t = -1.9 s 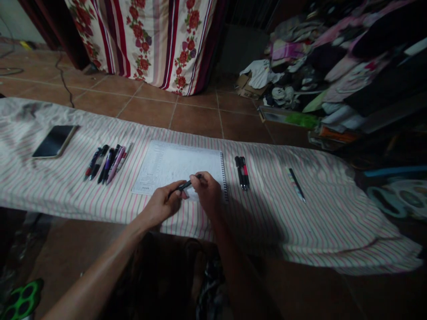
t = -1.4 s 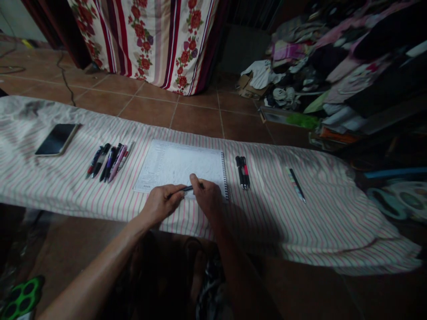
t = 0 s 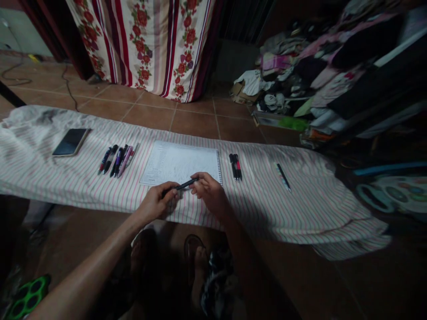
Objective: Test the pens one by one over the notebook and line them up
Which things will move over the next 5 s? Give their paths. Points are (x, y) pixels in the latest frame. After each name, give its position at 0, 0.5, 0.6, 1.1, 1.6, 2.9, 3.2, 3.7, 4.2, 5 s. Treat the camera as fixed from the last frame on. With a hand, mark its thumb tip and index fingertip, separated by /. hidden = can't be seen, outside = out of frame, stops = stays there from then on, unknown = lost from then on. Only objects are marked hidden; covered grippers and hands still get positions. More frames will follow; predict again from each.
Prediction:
black pen: (185, 184) (182, 184) (182, 183) (179, 182) (178, 186) (169, 211) (166, 208) (167, 212) (169, 209) (166, 208)
left hand: (178, 190)/(181, 190) (175, 191)/(180, 190) (175, 191)/(180, 191) (174, 193)/(178, 187) (172, 195)/(176, 199) (160, 215)/(167, 210) (157, 211)/(165, 208) (158, 216)/(167, 211) (160, 214)/(168, 210) (159, 211)/(165, 210)
right hand: (195, 181)/(192, 179) (191, 180)/(187, 174) (190, 180)/(186, 171) (186, 177)/(185, 173) (185, 180)/(186, 176) (173, 206)/(172, 210) (171, 210)/(171, 206) (170, 208)/(170, 209) (171, 205)/(171, 211) (171, 204)/(172, 214)

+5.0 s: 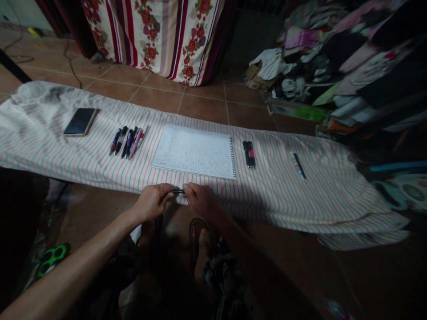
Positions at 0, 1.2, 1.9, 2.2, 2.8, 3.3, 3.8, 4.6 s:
black pen: (179, 191) (178, 191) (180, 188) (181, 189) (183, 189) (184, 183) (189, 177) (194, 175)
left hand: (173, 194)/(178, 193) (172, 195)/(177, 192) (173, 192)/(178, 192) (171, 193)/(178, 188) (175, 194)/(180, 190) (178, 191)/(182, 192) (191, 183)/(192, 189) (195, 180)/(197, 182)
right hand: (184, 188)/(185, 197) (181, 190)/(182, 189) (183, 188)/(185, 189) (186, 177)/(187, 196) (185, 178)/(187, 195) (187, 175)/(192, 183) (194, 168)/(192, 163) (198, 164)/(199, 165)

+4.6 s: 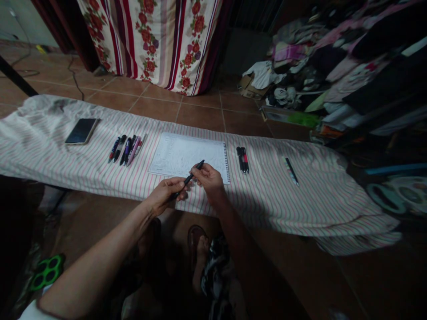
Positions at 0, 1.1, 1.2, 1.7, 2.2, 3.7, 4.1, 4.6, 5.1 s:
black pen: (187, 180) (193, 172) (192, 173) (193, 169) (194, 172) (196, 171) (193, 171) (194, 172) (198, 166)
left hand: (189, 185)/(191, 186) (187, 179)/(190, 177) (186, 178)/(189, 177) (188, 174)/(191, 170) (186, 179)/(190, 177) (187, 175)/(191, 175) (190, 177)/(189, 175) (190, 177)/(193, 177) (198, 174)/(198, 176)
right hand: (191, 169)/(193, 170) (194, 166)/(193, 168) (194, 166)/(194, 169) (196, 165)/(194, 167) (197, 165)/(196, 168) (199, 165)/(198, 168) (195, 166)/(194, 168) (195, 166)/(195, 171) (213, 159)/(201, 158)

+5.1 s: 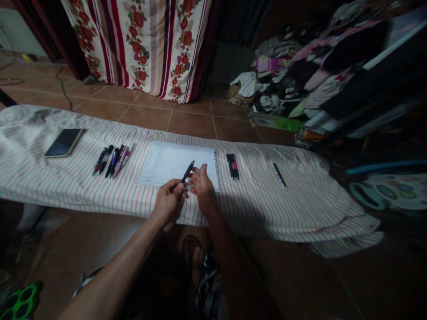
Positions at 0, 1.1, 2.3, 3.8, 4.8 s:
black pen: (185, 176) (182, 178) (176, 179) (177, 184) (169, 180)
left hand: (186, 185)/(187, 186) (185, 184)/(183, 187) (180, 185)/(179, 189) (180, 188)/(179, 193) (172, 186)/(173, 191)
right hand: (201, 168)/(190, 167) (183, 171)/(188, 166) (179, 171)/(180, 167) (177, 171)/(180, 173) (172, 172)/(175, 170)

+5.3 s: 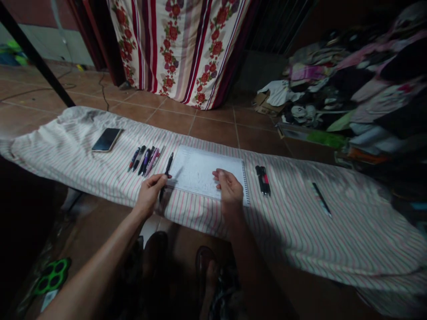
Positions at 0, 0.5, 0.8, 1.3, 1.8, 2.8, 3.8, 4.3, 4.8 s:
black pen: (166, 174) (134, 163) (121, 158) (120, 162) stops
purple pen with black grip: (146, 162) (146, 162) (146, 162) (148, 157) (167, 168) (211, 180) (214, 182) (211, 183) (206, 184)
right hand: (220, 172)/(217, 171) (217, 173)/(214, 174) (217, 173)/(213, 175) (215, 174)/(211, 175) (212, 176)/(208, 176) (222, 181)/(222, 182) (224, 177)/(221, 174) (223, 176)/(219, 174) (226, 175)/(224, 173)

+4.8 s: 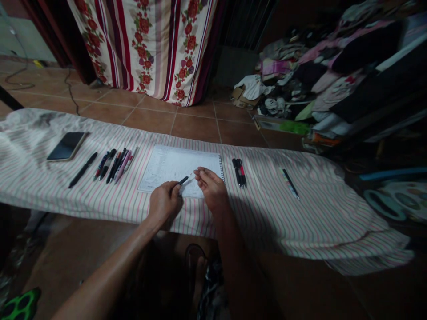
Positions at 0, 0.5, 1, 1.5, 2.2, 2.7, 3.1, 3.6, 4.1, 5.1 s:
purple pen with black grip: (180, 183) (183, 183) (182, 181) (185, 180) (188, 180) (189, 178) (187, 178) stops
left hand: (179, 187)/(181, 185) (181, 186)/(184, 185) (180, 186)/(182, 186) (183, 184)/(184, 182) (187, 186)/(186, 178) (183, 185)/(184, 181) (184, 184)/(187, 188) stops
right hand: (200, 172)/(199, 170) (190, 175)/(189, 177) (191, 172)/(189, 175) (192, 173)/(190, 177) (198, 171)/(194, 174) (192, 172)/(192, 180) (195, 169)/(191, 172) (194, 170)/(192, 174) (192, 173)/(194, 178) (192, 175)/(190, 173)

